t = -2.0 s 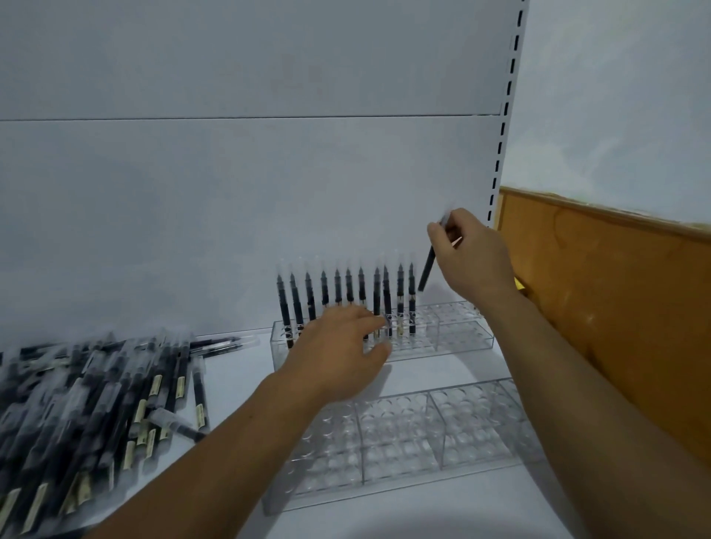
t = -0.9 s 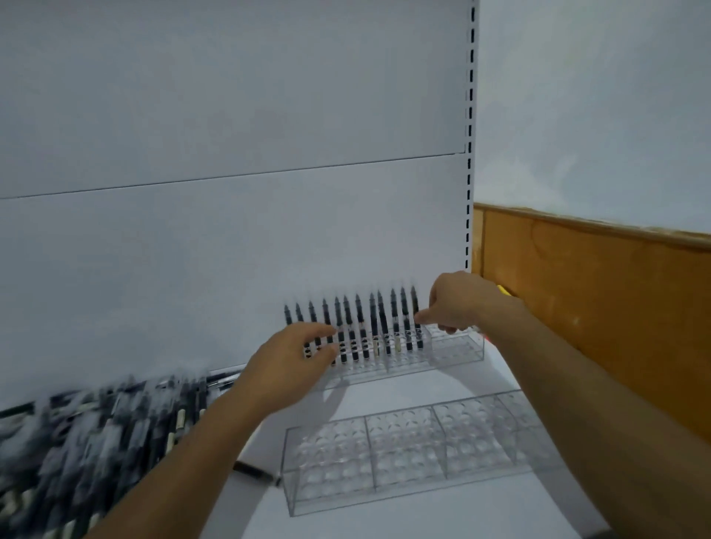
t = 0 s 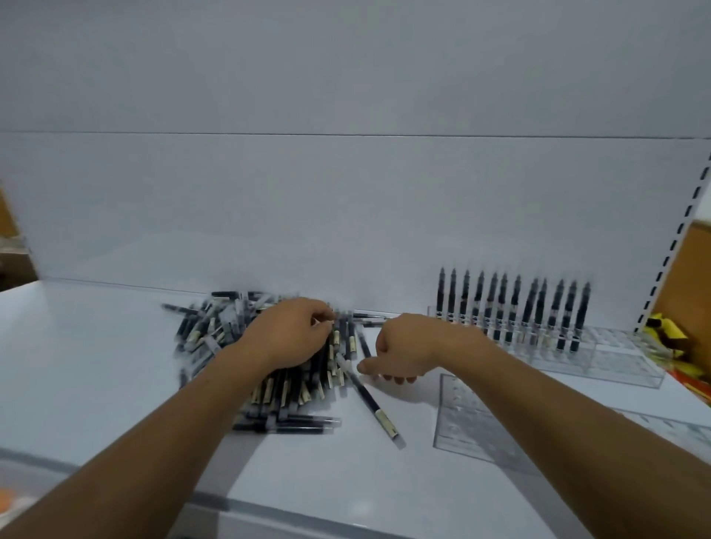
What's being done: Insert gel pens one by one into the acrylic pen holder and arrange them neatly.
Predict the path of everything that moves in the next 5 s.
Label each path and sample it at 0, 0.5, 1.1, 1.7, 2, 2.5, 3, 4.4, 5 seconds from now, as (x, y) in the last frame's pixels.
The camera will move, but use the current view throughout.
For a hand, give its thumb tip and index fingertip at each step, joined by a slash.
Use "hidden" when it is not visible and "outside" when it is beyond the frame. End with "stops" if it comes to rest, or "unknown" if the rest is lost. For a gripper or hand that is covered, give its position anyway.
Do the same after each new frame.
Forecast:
black gel pen: (372, 405) (411, 355) (457, 318) (451, 308) (525, 277) (621, 276) (600, 306) (605, 320) (605, 320)
black gel pen: hidden hidden hidden (393, 312) (460, 285) (541, 310) (530, 314) (574, 291) (628, 288)
black gel pen: hidden hidden hidden (399, 285) (464, 250) (554, 273) (542, 274) (536, 270) (541, 276)
left hand: (331, 318)/(336, 312) (355, 326)/(349, 328) (373, 335)/(369, 333) (399, 290)/(400, 291) (464, 260)/(466, 249) (552, 288)/(551, 272) (541, 290)/(539, 274) (537, 283)/(539, 267) (538, 290)/(537, 272)
right hand: (355, 362)/(390, 377) (396, 330)/(414, 345) (457, 294)/(466, 318) (454, 285)/(462, 306) (534, 250)/(535, 274) (630, 254)/(627, 262) (594, 295)/(605, 302) (572, 281)/(569, 272) (620, 276)/(629, 275)

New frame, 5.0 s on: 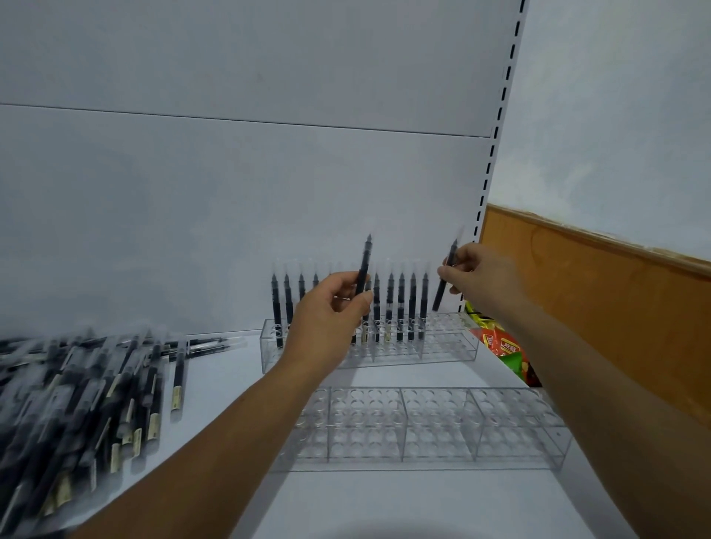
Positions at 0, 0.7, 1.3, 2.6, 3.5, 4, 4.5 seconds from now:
black gel pen: (446, 275) (434, 307) stops
black gel pen: (362, 277) (376, 281) (461, 269) (444, 305) stops
left hand: (366, 289)/(365, 270) (382, 299)/(377, 278) (412, 342)/(399, 314) (407, 344)/(400, 317) (126, 392)/(123, 361) (104, 369)/(109, 356) outside
right hand: (438, 265)/(445, 262) (391, 290)/(392, 295) (459, 258)/(461, 260) (439, 300)/(462, 311) (176, 378)/(196, 373) (167, 366)/(171, 363) (43, 404)/(58, 365)

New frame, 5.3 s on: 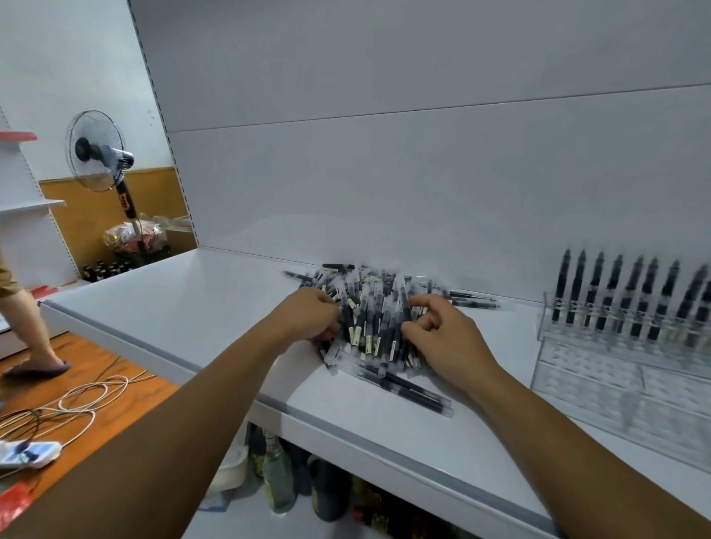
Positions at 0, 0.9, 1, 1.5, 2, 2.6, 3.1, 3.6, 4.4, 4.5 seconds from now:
black gel pen: hidden hidden hidden (428, 274) outside outside outside outside outside outside
black gel pen: hidden hidden hidden (372, 256) (589, 241) (698, 287) outside stops
black gel pen: hidden hidden (359, 271) (382, 221) (599, 202) (709, 234) outside outside stops
left hand: (335, 307)/(342, 314) (353, 287)/(355, 296) (352, 275)/(353, 273) (374, 235)/(375, 229) (583, 224)/(585, 212) (683, 260)/(684, 240) (700, 270)/(710, 246) stops
right hand: (405, 319)/(405, 293) (408, 314)/(409, 289) (409, 313)/(410, 287) (419, 283)/(424, 261) (697, 252)/(700, 223) outside outside outside outside outside

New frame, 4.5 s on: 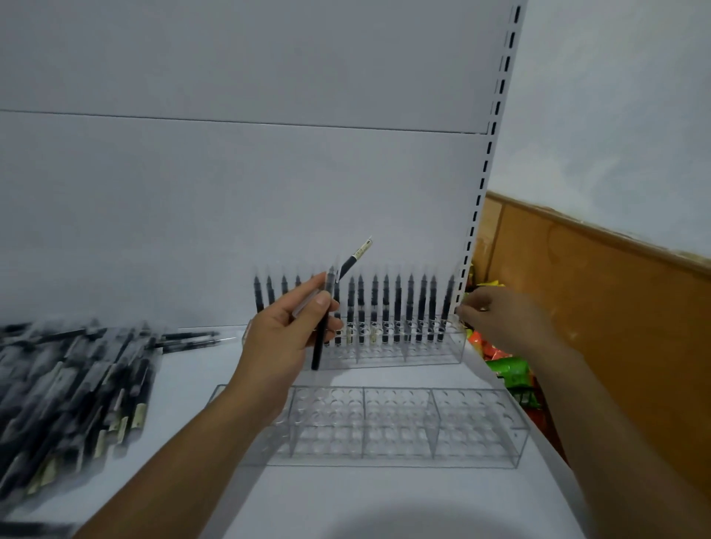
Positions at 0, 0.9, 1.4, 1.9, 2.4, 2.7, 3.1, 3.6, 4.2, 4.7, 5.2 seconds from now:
black gel pen: (323, 320) (303, 285) (261, 303) (261, 313) stops
black gel pen: (347, 266) (218, 253) (202, 272) (206, 277) (270, 260) (252, 282) (245, 311) (252, 318) (262, 309) (269, 307) (264, 317)
left hand: (325, 293)/(328, 272) (202, 279)/(213, 255) (185, 299)/(197, 278) (189, 301)/(202, 281) (234, 334)/(244, 310) (227, 326)/(237, 312) (221, 322)/(233, 322) (202, 308)/(221, 311) (235, 338)/(249, 319) (233, 336)/(248, 319) (219, 309)/(236, 296)
right hand: (457, 301)/(458, 304) (302, 251)/(302, 271) (245, 282)/(257, 292) (245, 291)/(259, 302) (281, 241)/(279, 252) (262, 266)/(259, 279) (252, 313)/(250, 300) (243, 323)/(244, 313) (258, 294)/(269, 303) (264, 295)/(275, 304) (261, 304)/(280, 308)

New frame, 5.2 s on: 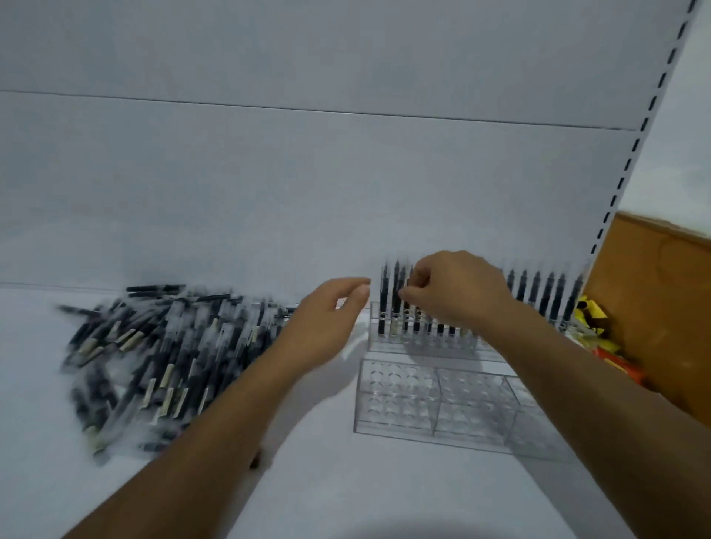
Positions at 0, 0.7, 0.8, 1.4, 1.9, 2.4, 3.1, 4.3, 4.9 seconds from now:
black gel pen: hidden (172, 483) (174, 481) (149, 406) (158, 420) (180, 394) (220, 310) (430, 256) (412, 288)
black gel pen: hidden (216, 429) (215, 426) (209, 355) (210, 377) (220, 357) (246, 289) (325, 338) hidden
black gel pen: hidden hidden hidden (88, 408) (93, 417) (94, 408) (202, 272) (331, 277) (358, 270)
black gel pen: hidden hidden hidden hidden hidden (66, 426) (184, 284) (319, 283) (341, 283)
left hand: (366, 284)/(373, 275) (111, 392)/(129, 364) (118, 401)/(136, 372) (60, 387)/(48, 388) (112, 384)/(71, 402) (100, 387)/(84, 398) (201, 273)/(218, 285) (334, 276)/(335, 292) (356, 276)/(374, 277)
right hand: (397, 285)/(410, 291) (194, 456)/(206, 450) (214, 448)/(224, 450) (178, 380)/(183, 395) (184, 401)/(179, 415) (194, 382)/(190, 399) (229, 300)/(219, 302) (420, 256)/(420, 249) (401, 292)/(419, 300)

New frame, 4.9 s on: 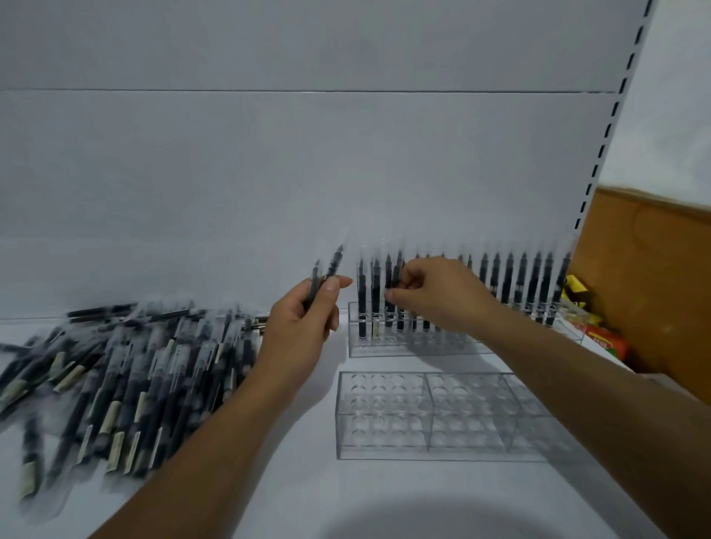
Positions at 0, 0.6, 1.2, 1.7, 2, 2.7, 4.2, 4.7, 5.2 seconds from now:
black gel pen: (394, 284) (390, 301) (384, 302) stops
black gel pen: hidden hidden hidden hidden hidden hidden (294, 374) (309, 322) (372, 300)
black gel pen: (331, 270) (344, 274) (365, 281) (416, 265) (404, 295) stops
black gel pen: (313, 286) (322, 296) (336, 299) (325, 291) (335, 282) (402, 258) hidden hidden hidden
left hand: (330, 277)/(351, 276) (340, 287)/(359, 286) (356, 291)/(369, 302) (339, 280)/(352, 294) (340, 285)/(355, 292) (363, 309)/(367, 295) (258, 315)/(265, 300) (277, 322)/(291, 315) (281, 321)/(286, 319)
right hand: (383, 289)/(404, 296) (384, 305)/(401, 313) (366, 262)/(368, 278) (415, 233)/(419, 243) (393, 278)/(405, 287) (437, 217)/(431, 225) (277, 352)/(288, 363) (305, 332)/(308, 334) (397, 325)/(388, 322)

